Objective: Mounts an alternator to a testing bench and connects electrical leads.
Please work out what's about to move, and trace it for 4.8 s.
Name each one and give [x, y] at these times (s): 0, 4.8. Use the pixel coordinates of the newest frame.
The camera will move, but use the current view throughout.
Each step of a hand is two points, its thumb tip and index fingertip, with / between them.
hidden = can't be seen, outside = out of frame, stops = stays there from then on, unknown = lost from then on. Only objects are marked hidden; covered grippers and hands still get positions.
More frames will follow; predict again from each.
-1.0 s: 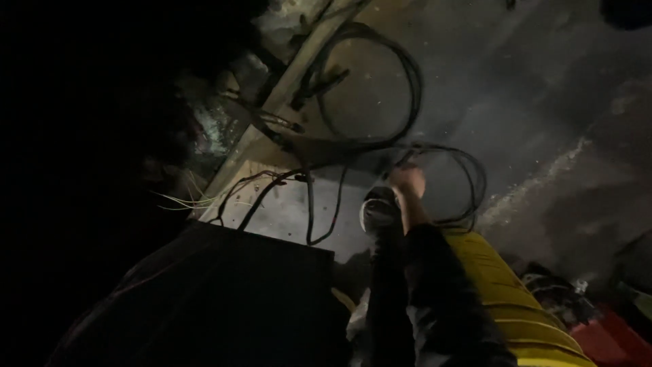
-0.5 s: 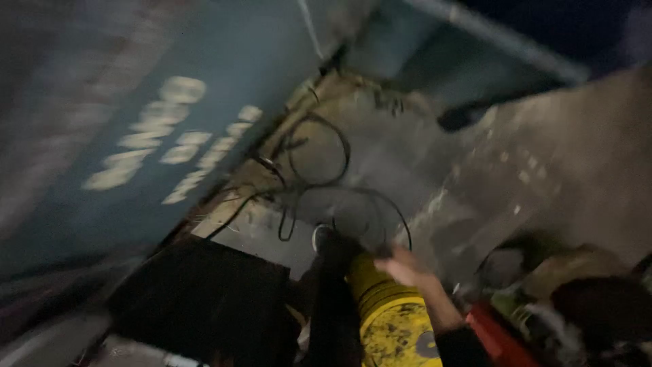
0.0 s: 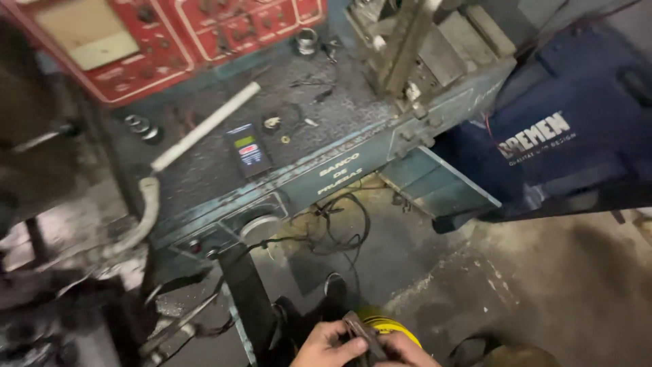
black jumper cable with clamps: [362, 331] [345, 239]
right hand: outside/[375, 346] [347, 231]/[349, 242]

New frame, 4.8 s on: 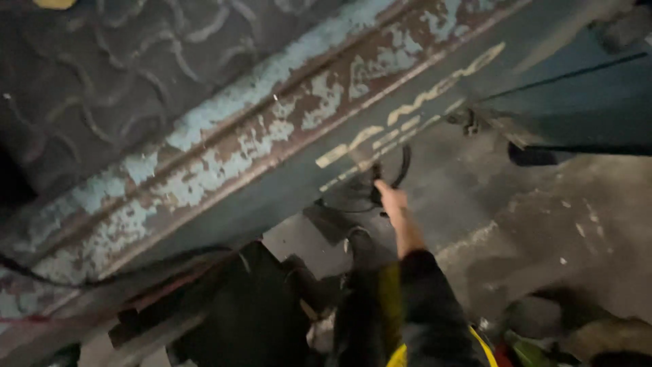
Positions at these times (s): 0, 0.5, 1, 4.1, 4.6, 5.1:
black jumper cable with clamps: [375, 189] outside outside hidden hidden outside
right hand: [380, 179]/[382, 191] outside outside unknown

